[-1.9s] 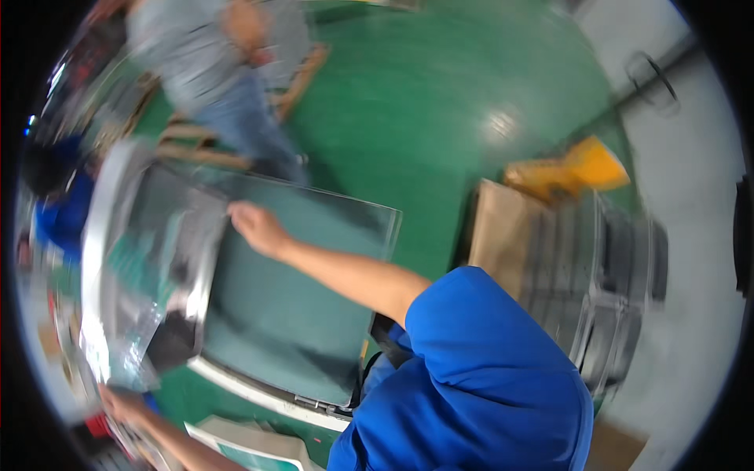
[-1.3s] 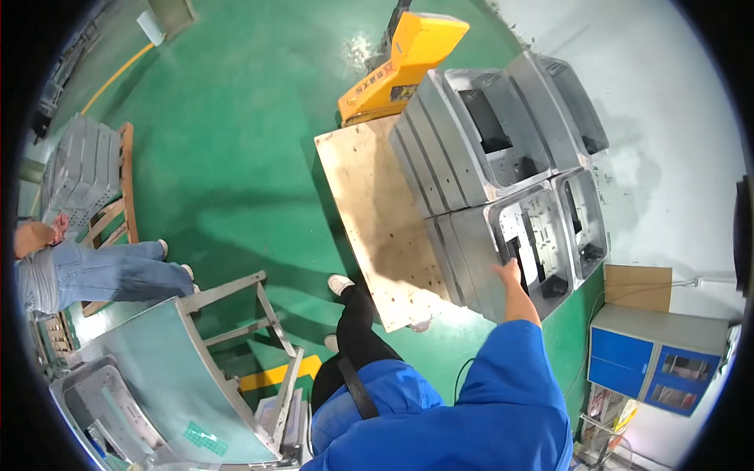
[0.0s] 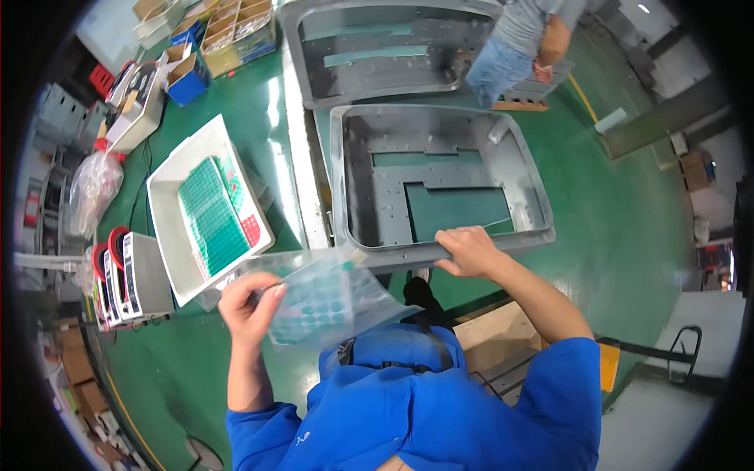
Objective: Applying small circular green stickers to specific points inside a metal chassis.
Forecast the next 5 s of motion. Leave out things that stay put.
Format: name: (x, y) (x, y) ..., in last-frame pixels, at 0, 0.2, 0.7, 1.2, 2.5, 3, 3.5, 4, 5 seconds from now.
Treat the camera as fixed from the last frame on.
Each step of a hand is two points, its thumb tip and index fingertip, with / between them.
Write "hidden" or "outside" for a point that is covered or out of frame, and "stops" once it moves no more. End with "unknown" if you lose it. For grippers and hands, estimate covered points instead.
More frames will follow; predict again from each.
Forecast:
gray metal chassis: (438, 186) (428, 168) (421, 171) stops
clear sheets of green dot stickers: (320, 300) (385, 271) (464, 204) (442, 213) (446, 204) (447, 204) (444, 206) (446, 201) (445, 200)
small round green sticker: hidden hidden (457, 190) (437, 193) (419, 155) (419, 155) (419, 152) stops
left hand: (278, 288)/(274, 285) (357, 245)/(352, 241) (449, 201)/(445, 197) (432, 206)/(427, 205) (435, 202)/(431, 202) (434, 202)/(430, 202) (430, 197)/(425, 198) stops
right hand: (440, 264)/(445, 243) (439, 247)/(438, 231) (465, 192)/(462, 188) (447, 195)/(444, 190) (422, 155)/(422, 155) (422, 155)/(422, 154) (421, 151)/(418, 147) (443, 187)/(437, 184) (443, 190)/(441, 186)

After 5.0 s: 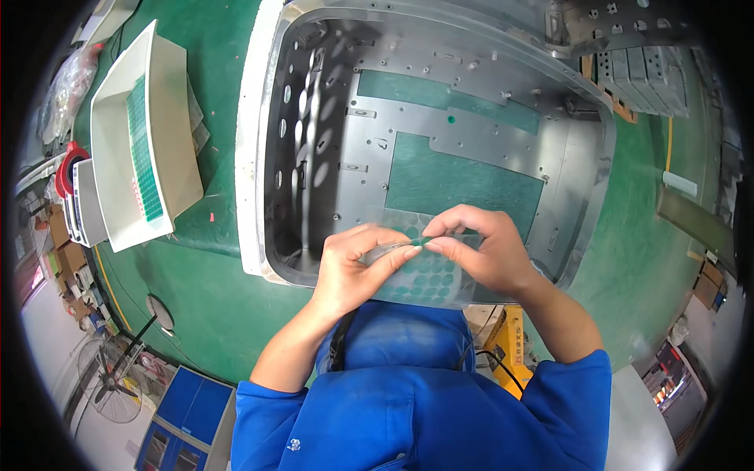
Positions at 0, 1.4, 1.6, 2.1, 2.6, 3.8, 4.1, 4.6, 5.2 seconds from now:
clear sheets of green dot stickers: (424, 268) (424, 266) (423, 266) (425, 265) (425, 265) (429, 263) (435, 249) (425, 237) (420, 240)
small round green sticker: (419, 241) (464, 146) stops
small round green sticker: hidden hidden hidden hidden hidden (432, 221) (445, 200) (477, 136) (496, 97)
left hand: (412, 249)/(407, 244) (404, 239)/(398, 239) (405, 239)/(399, 240) (405, 239)/(398, 241) (405, 239)/(397, 238) (417, 232)/(414, 227) (429, 208)/(428, 206) (416, 185)/(413, 187) (403, 189)/(398, 196)
right hand: (434, 248)/(434, 238) (470, 146)/(469, 145) (466, 148)/(466, 146) (465, 144)/(466, 143) (463, 145)/(464, 142) (448, 225)/(445, 216) (460, 202)/(458, 191) (490, 116)/(490, 113) (499, 98)/(501, 97)

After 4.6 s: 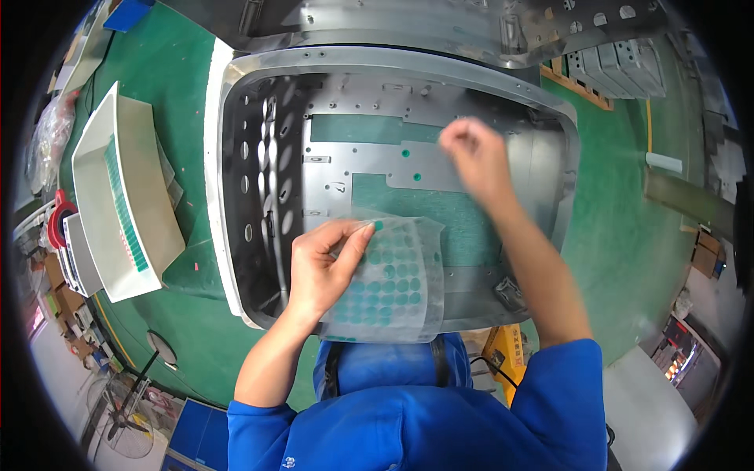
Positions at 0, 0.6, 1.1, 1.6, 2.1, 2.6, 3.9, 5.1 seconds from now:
clear sheets of green dot stickers: (383, 280) (381, 282) (384, 281) (383, 281) (379, 284) (367, 372) (346, 374) (349, 370)
small round green sticker: (433, 167) (456, 117) stops
small round green sticker: hidden hidden hidden hidden hidden (344, 341) (340, 223) (342, 212)
left hand: (369, 233)/(368, 232) (359, 236)/(356, 240) (361, 234)/(358, 239) (362, 232)/(359, 236) (346, 249)/(344, 249) (329, 359)/(332, 354) (335, 367)/(333, 365) (336, 362)/(334, 359)
right hand: (444, 144)/(444, 141) (458, 118)/(460, 117) (458, 118)/(460, 114) (465, 118)/(461, 114) (463, 157)/(459, 123) (460, 128)/(462, 103) (344, 226)/(343, 225) (343, 213)/(346, 212)

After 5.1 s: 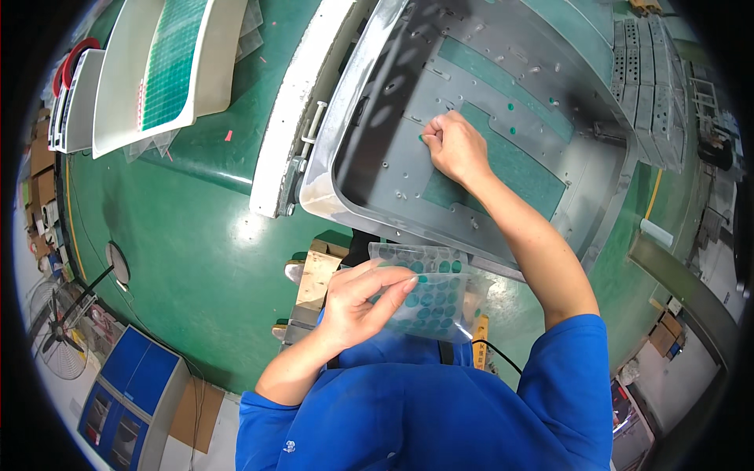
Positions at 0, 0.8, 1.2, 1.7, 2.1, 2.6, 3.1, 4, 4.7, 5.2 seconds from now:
clear sheets of green dot stickers: (426, 294) (428, 300) (429, 314) (453, 314) (445, 317) (444, 315) (445, 314) (446, 304) (221, 228) (130, 133)
small round green sticker: hidden hidden (427, 290) (468, 287) (473, 218) (472, 219) (472, 219) (468, 219) hidden hidden
left hand: (409, 283)/(410, 278) (409, 290)/(409, 285) (413, 287)/(412, 282) (440, 284)/(438, 283) (425, 299)/(424, 299) (425, 297)/(424, 297) (426, 295)/(426, 295) (416, 284)/(414, 284) (111, 191)/(118, 180) (141, 236)/(130, 214)
right hand: (427, 137)/(429, 139) (425, 136)/(436, 130) (438, 289)/(433, 277) (470, 284)/(475, 284) (476, 215)/(474, 213) (474, 215)/(475, 215) (473, 216)/(473, 216) (467, 215)/(476, 200) (279, 199)/(275, 203) (201, 207)/(118, 134)

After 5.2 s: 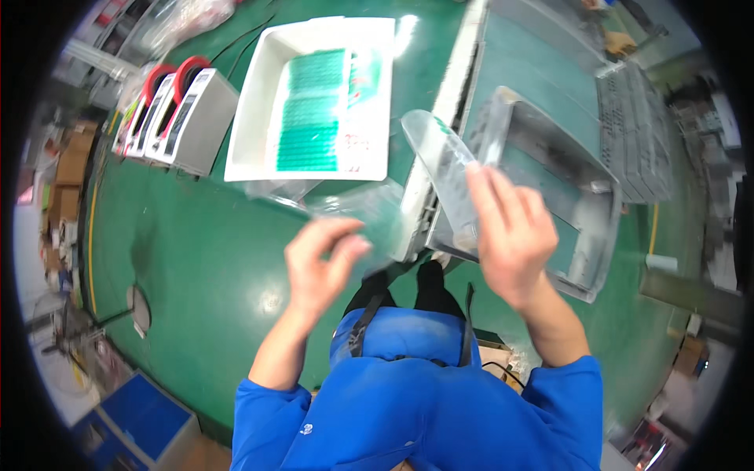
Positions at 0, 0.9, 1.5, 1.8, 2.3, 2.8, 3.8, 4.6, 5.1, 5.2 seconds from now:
clear sheets of green dot stickers: (448, 171) (582, 285) (566, 318) (550, 316) (571, 286) (545, 225) (543, 230) stops
small round green sticker: hidden hidden hidden (582, 286) (609, 255) (577, 253) (568, 258) (568, 258) (574, 253) (575, 253)
left hand: (365, 242)/(354, 224) (573, 311)/(583, 278) (565, 305)/(565, 301) (552, 308)/(551, 305) (572, 271)/(572, 270) (548, 197)/(544, 196) (543, 202)/(540, 200) (541, 205)/(539, 204) (541, 203)/(536, 200) (541, 199)/(536, 198)
right hand: (486, 214)/(479, 171) (593, 300)/(595, 292) (577, 308)/(579, 299) (563, 310)/(567, 303) (585, 280)/(590, 273) (567, 258)/(565, 258) (559, 263)/(560, 266) (557, 266)/(557, 264) (547, 262)/(561, 264) (545, 260)/(561, 264)

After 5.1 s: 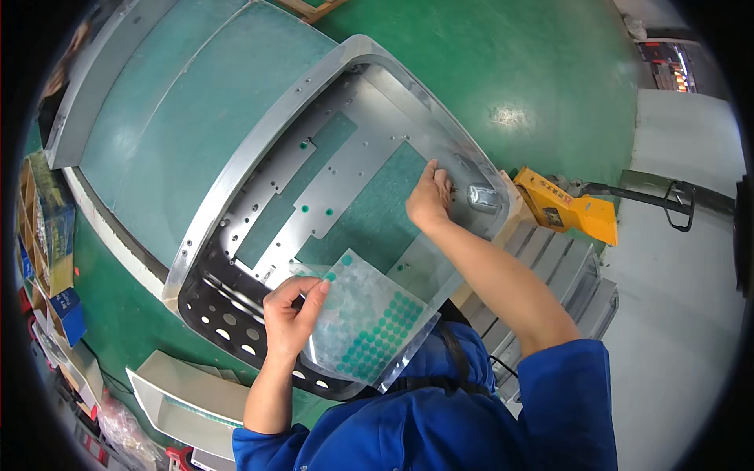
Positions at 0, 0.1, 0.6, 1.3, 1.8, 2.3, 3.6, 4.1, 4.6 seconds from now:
clear sheets of green dot stickers: (365, 320) (364, 319) (416, 387) (487, 374) (495, 377) (488, 357) (472, 341) stops
small round green sticker: hidden hidden hidden hidden hidden (480, 336) (466, 232) stops
left hand: (324, 286)/(320, 286) (320, 286)/(316, 287) (403, 384)/(398, 384) (485, 386)/(484, 385) (482, 374)/(481, 373) (475, 349)/(475, 347) (453, 335)/(451, 332) stops
right hand: (420, 195)/(435, 164) (417, 197)/(435, 166) (411, 328)/(380, 302) (487, 359)/(478, 352) (493, 362)/(486, 357) (488, 334)/(487, 329) (472, 232)/(474, 229) stops

